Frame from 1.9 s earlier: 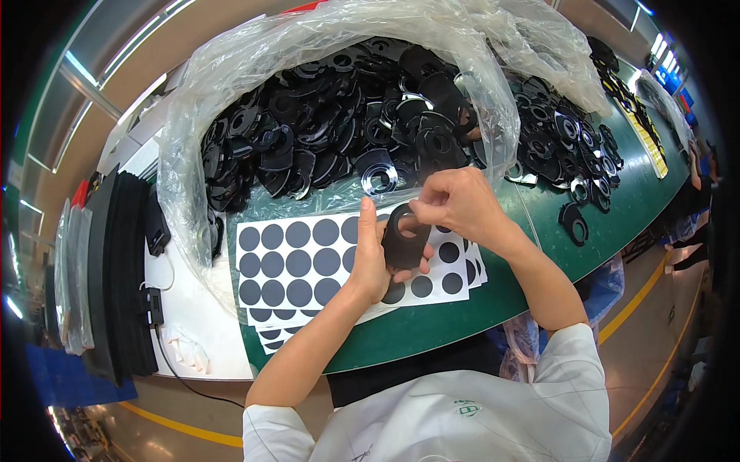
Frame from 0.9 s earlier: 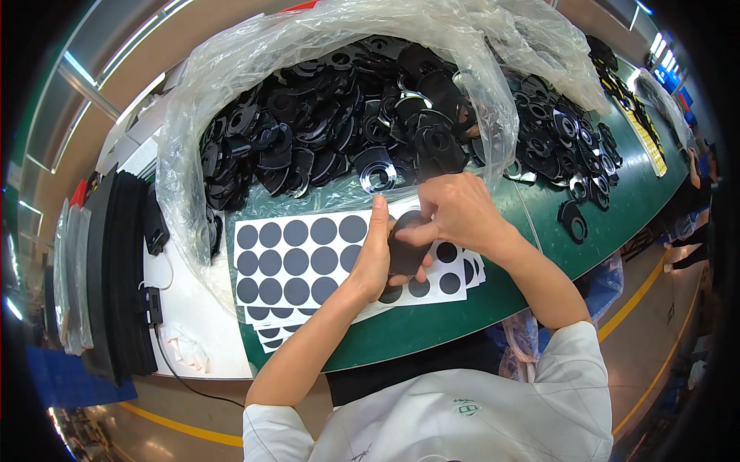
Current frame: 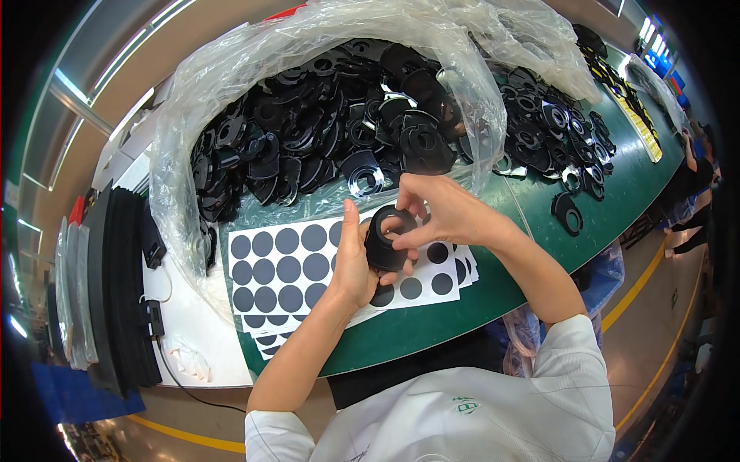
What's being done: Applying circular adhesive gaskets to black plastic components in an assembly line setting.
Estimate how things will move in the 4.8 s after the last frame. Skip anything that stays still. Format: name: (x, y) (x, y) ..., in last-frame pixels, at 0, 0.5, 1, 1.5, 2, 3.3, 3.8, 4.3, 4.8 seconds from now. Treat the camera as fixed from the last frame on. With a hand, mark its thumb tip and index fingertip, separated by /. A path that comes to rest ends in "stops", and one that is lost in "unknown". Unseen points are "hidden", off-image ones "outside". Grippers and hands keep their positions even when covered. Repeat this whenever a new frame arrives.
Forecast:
black plastic component with round hole: (387, 239) (562, 75) hidden hidden hidden hidden hidden hidden hidden
black plastic component with round hole: hidden hidden hidden (261, 189) (366, 199) (372, 207) stops
white sheet of black circular gaskets: (342, 263) (342, 263) (342, 263) (352, 274) stops
left hand: (341, 199)/(405, 224) (296, 179)/(293, 166) (280, 191)/(264, 204) (287, 179)/(250, 170) (333, 197)/(369, 181) (341, 196)/(385, 189) (341, 195)/(388, 188) (368, 196)/(386, 195) (370, 200)/(388, 196)
right hand: (400, 240)/(409, 210) (570, 99)/(563, 101) (417, 234)/(426, 219) (417, 238)/(417, 219) (418, 239)/(418, 230) (384, 186)/(384, 193) (386, 189)/(385, 196) (384, 192)/(382, 196) (383, 195)/(383, 195)

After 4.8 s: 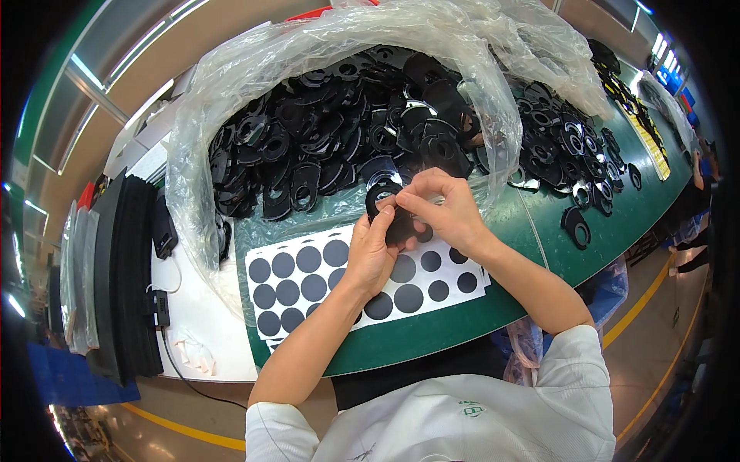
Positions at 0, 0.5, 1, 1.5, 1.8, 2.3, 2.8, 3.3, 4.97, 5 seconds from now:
black plastic component with round hole: (391, 214) (389, 213) (402, 221) (406, 224) (404, 223) (516, 91) hidden hidden hidden hidden
black plastic component with round hole: hidden hidden hidden hidden hidden hidden (307, 194) (364, 206) (391, 217) (390, 218)
left hand: (388, 204)/(405, 201) (387, 206)/(402, 198) (387, 203)/(420, 212) (342, 198)/(424, 220) (341, 194)/(424, 217) (331, 190)/(319, 185) (328, 186)/(315, 197) (310, 188)/(358, 202) (369, 197)/(401, 203) (375, 197)/(401, 203)
right hand: (402, 200)/(401, 200) (412, 187)/(412, 167) (409, 190)/(416, 193) (417, 218)/(441, 200) (424, 207)/(434, 201) (535, 109)/(526, 118) (411, 275)/(407, 253) (422, 271)/(419, 259) (405, 202)/(415, 194) (404, 203)/(415, 194)

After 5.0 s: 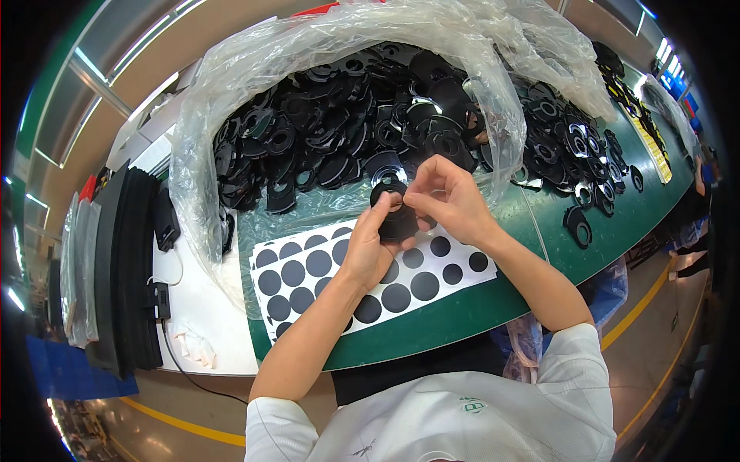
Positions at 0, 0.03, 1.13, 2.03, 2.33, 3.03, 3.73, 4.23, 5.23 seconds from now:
black plastic component with round hole: (394, 213) (394, 213) (392, 214) (402, 219) (403, 220) (401, 221) (410, 231) (408, 230) hidden
left hand: (373, 191)/(404, 198) (379, 192)/(405, 199) (386, 209)/(398, 199) (357, 193)/(419, 206) (361, 194)/(421, 212) (357, 191)/(419, 209) (370, 183)/(428, 217) (359, 183)/(422, 219) (294, 195)/(264, 195)
right hand: (409, 198)/(419, 189) (408, 198)/(419, 189) (416, 200)/(413, 189) (409, 203)/(410, 187) (409, 202)/(410, 190) (404, 203)/(403, 193) (412, 213)/(428, 199) (429, 211)/(426, 200) (439, 243)/(434, 231)

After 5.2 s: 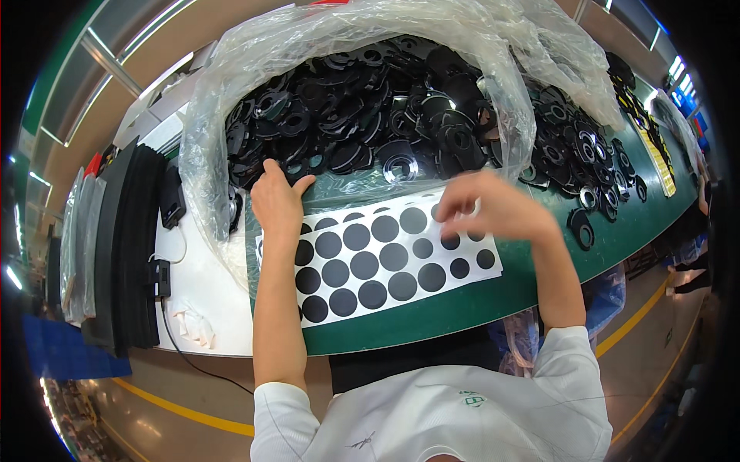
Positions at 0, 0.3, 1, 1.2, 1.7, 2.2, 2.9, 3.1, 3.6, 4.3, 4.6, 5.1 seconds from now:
black plastic component with round hole: (287, 173) (285, 173) (404, 193) (402, 196) (409, 197) (413, 206) (396, 216) (401, 219) (403, 215) (405, 207) stops
black adhesive ring gasket: (431, 277) (431, 277) (431, 268) (445, 237) (408, 182) (410, 190) hidden hidden hidden (403, 193) stops
left hand: (307, 177)/(277, 174) (298, 186)/(263, 172) (377, 181)/(413, 177) (372, 180)/(414, 178) (378, 177)/(424, 184) (398, 191)/(427, 194) (385, 205)/(404, 201) (391, 201)/(407, 201) (405, 221)/(416, 190) (376, 187)/(412, 193) (398, 194)/(412, 202) (400, 196)/(419, 207)
right hand: (449, 233)/(445, 221) (440, 278)/(439, 259) (445, 268)/(448, 259) (463, 221)/(480, 204) (425, 179)/(437, 173) (426, 206)/(436, 174) unknown

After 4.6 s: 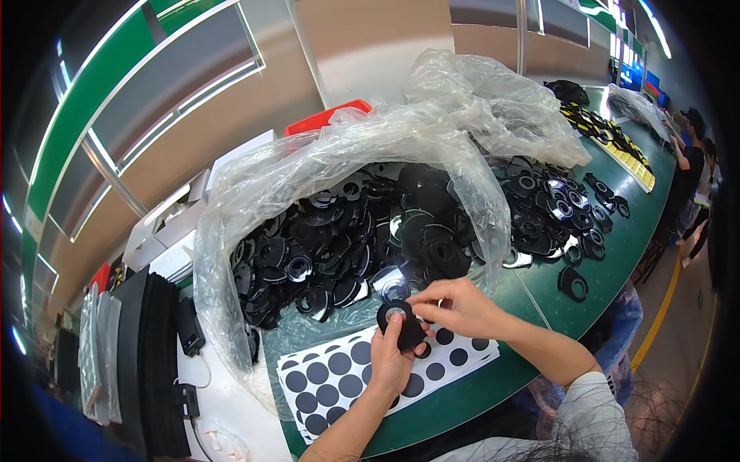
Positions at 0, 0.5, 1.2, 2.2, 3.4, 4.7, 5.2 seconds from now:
left hand: (393, 314)/(408, 316) (395, 315)/(414, 320) (399, 315)/(418, 317) (369, 315)/(416, 318) (367, 309)/(420, 313) (399, 316)/(419, 317) (397, 314)/(417, 313)
right hand: (419, 311)/(411, 303) (416, 312)/(413, 310) (411, 302)/(411, 290) (409, 322)/(405, 311) (405, 303)/(405, 308) (408, 308)/(406, 296) (418, 290)/(412, 273)

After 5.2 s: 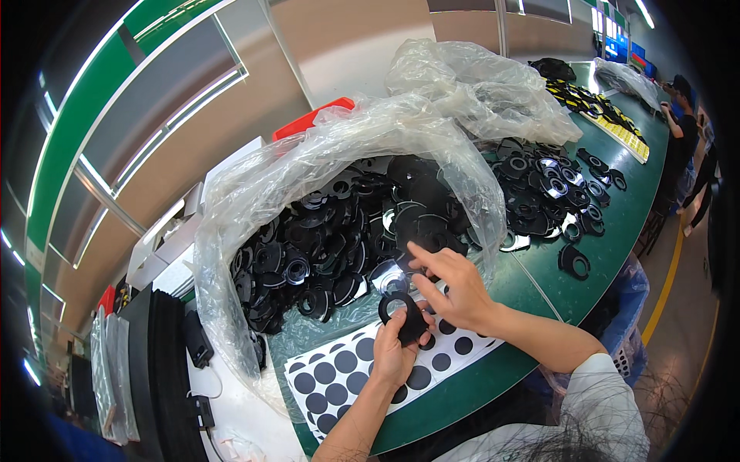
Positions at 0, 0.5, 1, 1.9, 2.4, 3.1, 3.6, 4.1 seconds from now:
black plastic component with round hole: (402, 318) (416, 321) (422, 324) (414, 324) (519, 171) hidden hidden hidden
left hand: (400, 310)/(421, 307) (411, 310)/(432, 314) (370, 310)/(441, 321) (365, 307)/(427, 319) unknown
right hand: (419, 284)/(411, 267) (415, 298)/(416, 294) (413, 316)/(437, 296) (421, 319)/(423, 301) (530, 168)/(529, 167) (426, 331)/(430, 312) (432, 329)/(429, 308) (427, 328)/(428, 317)

